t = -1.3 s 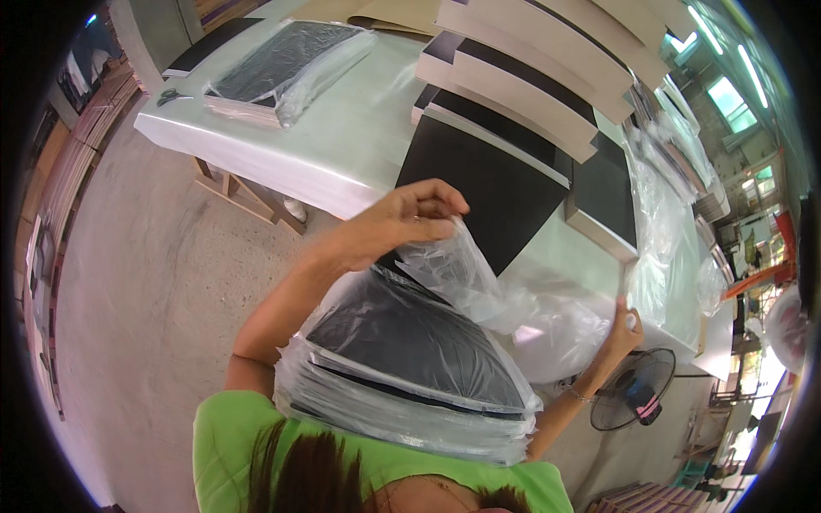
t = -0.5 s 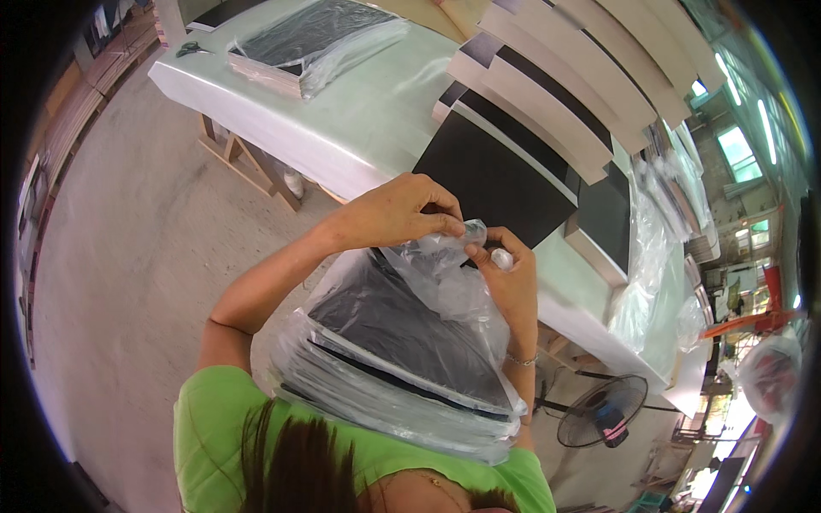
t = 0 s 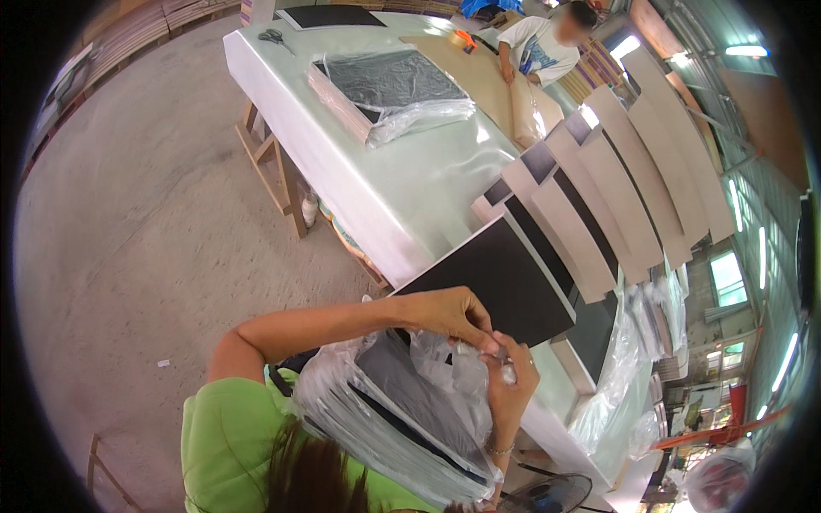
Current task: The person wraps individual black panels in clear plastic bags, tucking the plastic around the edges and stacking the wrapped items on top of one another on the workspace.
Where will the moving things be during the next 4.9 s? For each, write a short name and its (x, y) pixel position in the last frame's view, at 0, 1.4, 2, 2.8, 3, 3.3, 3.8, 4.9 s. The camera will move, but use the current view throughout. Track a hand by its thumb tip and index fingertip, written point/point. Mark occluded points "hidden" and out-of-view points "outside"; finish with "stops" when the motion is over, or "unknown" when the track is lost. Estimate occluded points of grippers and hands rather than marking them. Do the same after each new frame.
black panel with white back: (488, 282) (488, 282) (488, 282) (488, 282) (488, 282) (488, 282) (488, 282) (502, 326)
clear plastic bag: (452, 366) (470, 355) (542, 351) (576, 382) (605, 369) (609, 363) (611, 359) (578, 325)
bunch of clear plastic bags: (494, 382) (496, 390) (469, 412) (515, 443) (494, 435) (470, 425) (462, 418) (497, 373)
left hand: (492, 350)/(482, 350) (492, 325)/(479, 338) (484, 278)/(472, 275) (473, 299)/(469, 331) (431, 265)/(453, 281) (447, 224)/(473, 240) (442, 216)/(472, 232) (456, 228)/(504, 220)
right hand: (485, 355)/(500, 334) (519, 361)/(519, 360) (457, 387)/(466, 378) (526, 393)/(504, 386) (543, 395)/(515, 379) (534, 411)/(506, 389) (517, 394)/(484, 373) (557, 351)/(576, 323)

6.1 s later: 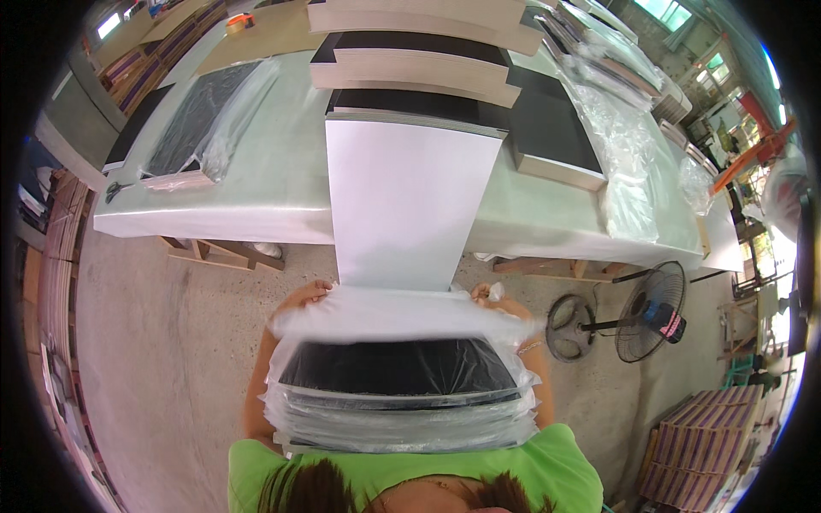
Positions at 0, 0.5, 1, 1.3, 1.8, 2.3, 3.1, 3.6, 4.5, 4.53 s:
black panel with white back: (403, 314) (400, 341) stops
clear plastic bag: (403, 317) (400, 344) stops
clear plastic bag: hidden hidden (480, 230) (473, 240) (451, 257) (473, 259) (453, 261) (427, 243) (417, 291) (416, 291)
bunch of clear plastic bags: (511, 321) (537, 289) (502, 230) (498, 227) (469, 259) (502, 249) (483, 254) (523, 295) (466, 290) (464, 290)
left hand: (319, 287)/(327, 286) (320, 241)/(323, 235) (476, 189)/(474, 193) (463, 218)/(458, 231) (453, 208)/(451, 219) (464, 269)/(456, 256) (454, 234)/(448, 230) (374, 219)/(381, 234) (436, 248)/(441, 275) (434, 247)/(442, 275)
right hand: (503, 291)/(489, 282) (594, 226)/(575, 223) (604, 190)/(516, 130) (576, 208)/(507, 149) (481, 219)/(474, 204) (515, 208)/(508, 211) (495, 210)/(483, 213) (603, 285)/(590, 292) (446, 273)/(442, 251) (447, 273)/(440, 251)

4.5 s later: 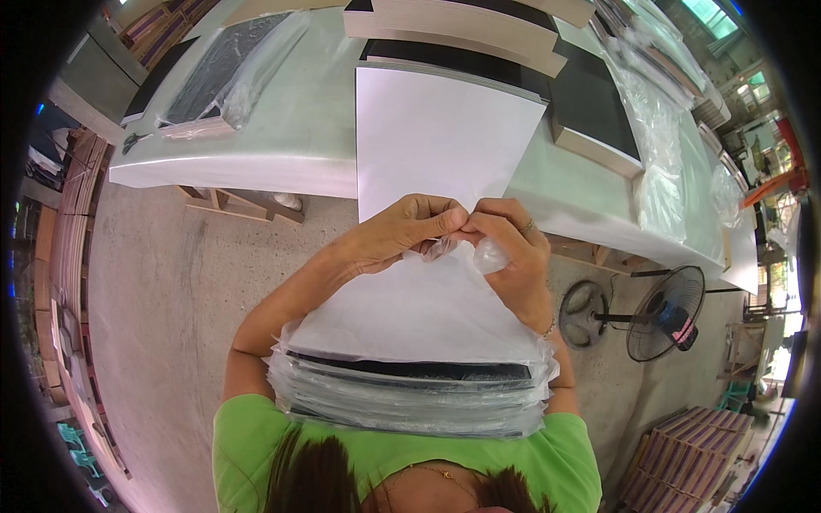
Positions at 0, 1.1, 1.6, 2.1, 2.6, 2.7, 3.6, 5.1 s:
black panel with white back: (440, 154) (440, 154) (440, 154) (440, 154) (440, 154) (440, 154) (440, 154) (431, 206)
clear plastic bag: (439, 254) (453, 258) (465, 262) (464, 253) (471, 240) (450, 215) (444, 194) (435, 193)
bunch of clear plastic bags: (490, 259) (477, 247) (500, 253) (495, 239) (541, 269) (535, 282) (484, 277) (510, 276)
left hand: (464, 208)/(468, 240) (452, 194)/(466, 235) (442, 192)/(457, 229) (449, 224)/(453, 212) (388, 190)/(412, 204) (340, 151)/(371, 153) (296, 122)/(344, 112) (320, 172)/(345, 150)
right hand: (473, 239)/(470, 213) (470, 232)/(464, 211) (486, 228)/(485, 217) (475, 198)/(474, 199) (562, 195)/(542, 190) (548, 207)/(528, 203) (566, 246)/(536, 246) (541, 213)/(527, 185)

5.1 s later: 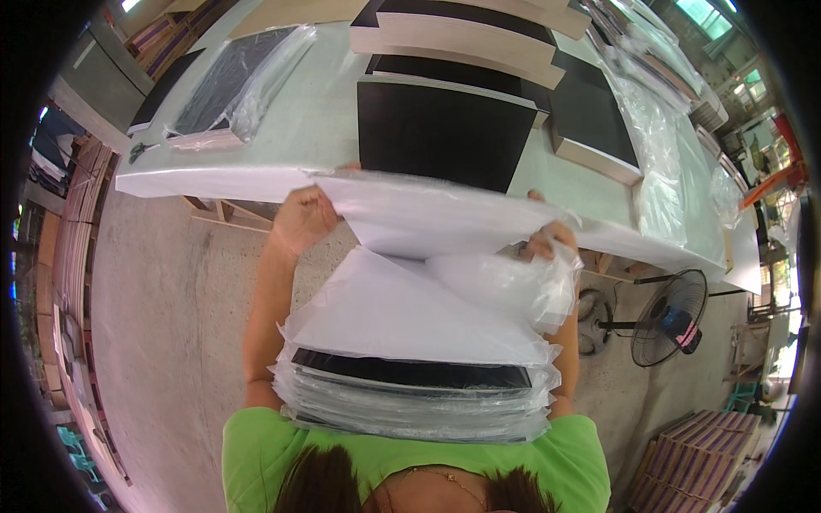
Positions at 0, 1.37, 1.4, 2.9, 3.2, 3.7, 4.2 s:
black panel with white back: (436, 218) (411, 314) (411, 314) hidden (423, 294) stops
clear plastic bag: (439, 205) (404, 313) (403, 313) hidden (419, 294) stops
bunch of clear plastic bags: (513, 285) (638, 344) (638, 342) (494, 264) (424, 113) (391, 158) (414, 186)
left hand: (328, 186)/(351, 165) (416, 261)/(421, 251) (417, 262)/(421, 254) (292, 129)/(325, 118) (273, 20)/(356, 24) (357, 112)/(352, 55) (394, 97)/(397, 143)
right hand: (542, 223)/(529, 196) (598, 219)/(562, 177) (591, 215)/(554, 173) (564, 19)/outside outside (450, 103)/(454, 12) (448, 158)/(443, 82)

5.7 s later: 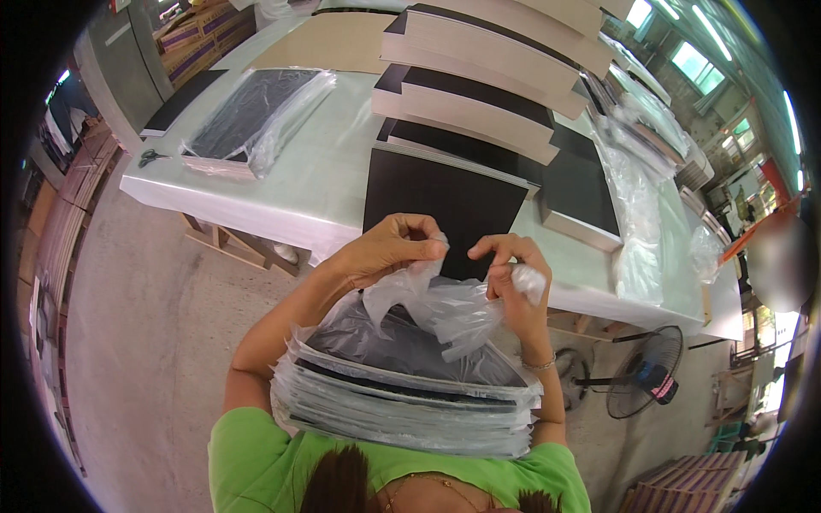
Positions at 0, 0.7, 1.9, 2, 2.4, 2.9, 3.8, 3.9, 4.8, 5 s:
black panel with white back: (443, 212) (443, 212) (443, 212) (443, 212) (443, 212) (443, 212) (443, 212) (443, 212) (434, 259) (434, 267)
clear plastic bag: (404, 289) (403, 295) (389, 277) (389, 277) (392, 288) (429, 274) (424, 261) (439, 268) (449, 224) (448, 223)
bunch of clear plastic bags: (468, 314) (450, 307) (450, 304) (448, 305) (445, 305) (502, 337) (484, 349) (516, 352) (490, 307) (509, 318)
left hand: (446, 248)/(436, 246) (439, 246)/(427, 244) (383, 195)/(400, 208) (381, 192)/(391, 203) (395, 237)/(402, 216) (396, 187)/(408, 186) (301, 175)/(346, 159) (321, 213)/(356, 195) (339, 208)/(368, 167) (342, 206)/(357, 167)
right hand: (489, 264)/(497, 255) (455, 258)/(462, 249) (451, 243)/(454, 241) (450, 240)/(452, 239) (440, 229)/(444, 226) (551, 249)/(517, 241) (520, 317)/(492, 308) (534, 306)/(519, 293) (549, 253)/(552, 213) (552, 254)/(547, 230)

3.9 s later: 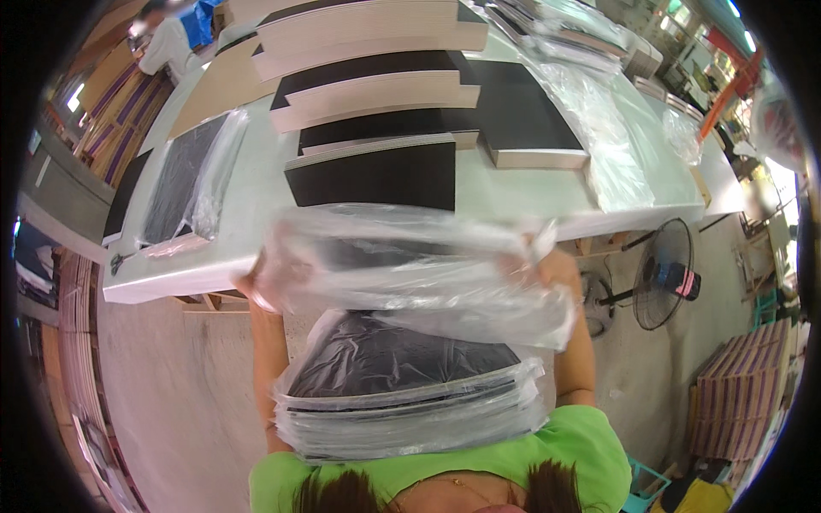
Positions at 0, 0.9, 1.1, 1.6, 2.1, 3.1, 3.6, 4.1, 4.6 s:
black panel with white back: (382, 205) (389, 251) (392, 259) (407, 313) (396, 340) stops
clear plastic bag: (398, 256) (386, 212) (385, 211) (407, 313) (393, 344) stops
clear plastic bag: hidden hidden hidden hidden hidden (414, 247) (392, 235) (411, 214) (389, 224)
bunch of clear plastic bags: (507, 314) (465, 276) (489, 280) (503, 312) (537, 246) (442, 257) (432, 275) (446, 266) (596, 287)
left hand: (262, 253)/(287, 222) (280, 240)/(288, 190) (279, 237)/(281, 193) (332, 305)/(339, 297) (368, 272)/(374, 266) (393, 202)/(396, 210) (392, 197)/(401, 213) (372, 199)/(388, 211) (306, 203)/(317, 211)
right hand: (508, 262)/(491, 251) (507, 199)/(492, 157) (510, 200)/(497, 176) (476, 289)/(475, 298) (608, 168)/(560, 155) (458, 190)/(466, 156) (412, 228)/(426, 214) (460, 211)/(460, 207) (665, 269)/(659, 257)

